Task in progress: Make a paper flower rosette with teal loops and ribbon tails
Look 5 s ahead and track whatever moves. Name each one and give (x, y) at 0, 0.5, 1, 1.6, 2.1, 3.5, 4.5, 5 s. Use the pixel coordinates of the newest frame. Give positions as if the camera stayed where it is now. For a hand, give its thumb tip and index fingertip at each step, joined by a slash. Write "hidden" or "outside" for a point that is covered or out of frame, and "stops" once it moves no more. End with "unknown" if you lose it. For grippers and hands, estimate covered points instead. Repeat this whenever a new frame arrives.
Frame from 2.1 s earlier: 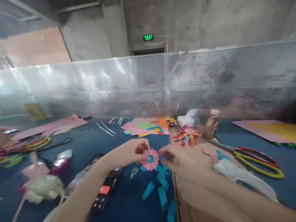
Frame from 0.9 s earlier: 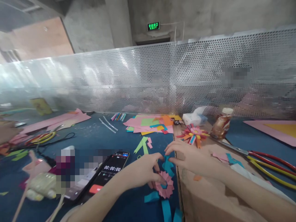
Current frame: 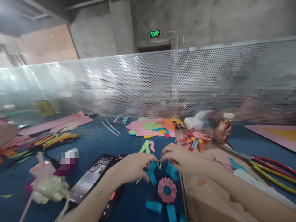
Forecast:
teal paper loop: (173, 169) (171, 163) hidden hidden (171, 165) (168, 174) (168, 173) (176, 168)
teal paper loop: (172, 175) (173, 176) (167, 171) (161, 173) stops
teal paper loop: (153, 166) (149, 170) (149, 172) (150, 173) (150, 170) (150, 173) stops
left hand: (149, 182)/(157, 164) (147, 176)/(153, 174) (148, 178)/(154, 177) (148, 181)/(154, 179) (151, 183)/(153, 174) (151, 182)/(153, 178) (151, 185)/(154, 177) (152, 186)/(154, 178)
right hand: (173, 161)/(161, 165) (179, 172)/(170, 170) (174, 168)/(163, 165) (166, 170)/(157, 169) (178, 161)/(164, 160) (174, 174)/(166, 170) (175, 169)/(167, 168) (179, 161)/(174, 165)

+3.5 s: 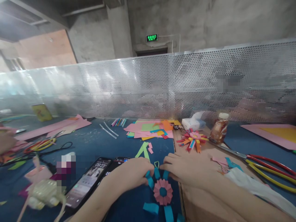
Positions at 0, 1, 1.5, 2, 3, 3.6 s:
teal paper loop: (166, 175) (165, 174) (173, 168) (167, 175) (165, 171) (165, 173)
right hand: (171, 175)/(163, 170) (172, 170)/(164, 169) (176, 161)/(171, 166) unknown

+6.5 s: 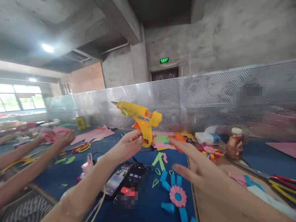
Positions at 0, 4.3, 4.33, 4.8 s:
yellow hot glue gun: (141, 119) hidden hidden (211, 130)
small orange paper petal: hidden (183, 139) (182, 137) (177, 131)
left hand: (145, 138)/(154, 137) (183, 137)/(183, 133) (182, 136)/(182, 131) (177, 130)/(177, 128)

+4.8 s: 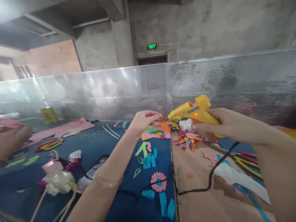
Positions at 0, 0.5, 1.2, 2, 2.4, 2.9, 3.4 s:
right hand: (195, 127)/(198, 130) (187, 125)/(194, 126) (188, 123)/(191, 124) (189, 126)/(194, 128) (189, 126)/(194, 130) (190, 125)/(194, 126) (190, 125)/(194, 127)

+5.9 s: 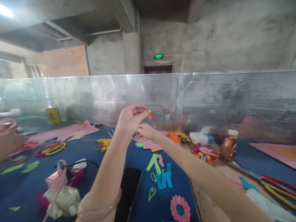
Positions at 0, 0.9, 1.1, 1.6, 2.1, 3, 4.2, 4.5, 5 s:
pink paper rosette: (180, 210) (180, 210) (180, 210) (181, 212) (188, 201) (196, 201) (195, 204) stops
small orange paper petal: (150, 115) (195, 195) (197, 198) (201, 191) (202, 188) (201, 188) (202, 192) stops
left hand: (150, 112)/(148, 109) (199, 191)/(197, 182) (200, 195)/(197, 183) (180, 209)/(175, 196) (190, 197)/(183, 187) (198, 197)/(195, 191) (192, 201)/(198, 195) stops
right hand: (141, 128)/(139, 130) (198, 191)/(198, 195) (200, 196)/(200, 200) (203, 190)/(204, 196) (206, 187)/(205, 195) (205, 189)/(206, 198) (204, 193)/(204, 200) stops

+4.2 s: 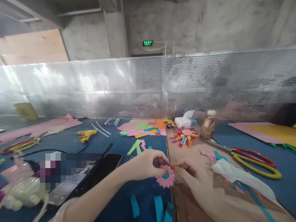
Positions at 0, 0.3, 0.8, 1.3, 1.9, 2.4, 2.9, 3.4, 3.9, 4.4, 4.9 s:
left hand: (163, 174)/(170, 168) (163, 173)/(171, 167) (164, 174)/(170, 169) (168, 174)/(169, 160) (166, 172)/(170, 167) (164, 172)/(168, 168) (166, 171)/(169, 164) (167, 171)/(168, 159) (171, 171)/(169, 159) (170, 162)/(166, 158) (168, 156)/(163, 153)
right hand: (176, 165)/(175, 172) (176, 166)/(176, 172) (176, 166)/(176, 172) (176, 165)/(177, 172) (177, 164)/(176, 170) (176, 163)/(177, 169) (171, 168)/(173, 169) (172, 167)/(174, 169) (172, 165)/(174, 169) (172, 169)/(173, 173) (171, 170)/(173, 174)

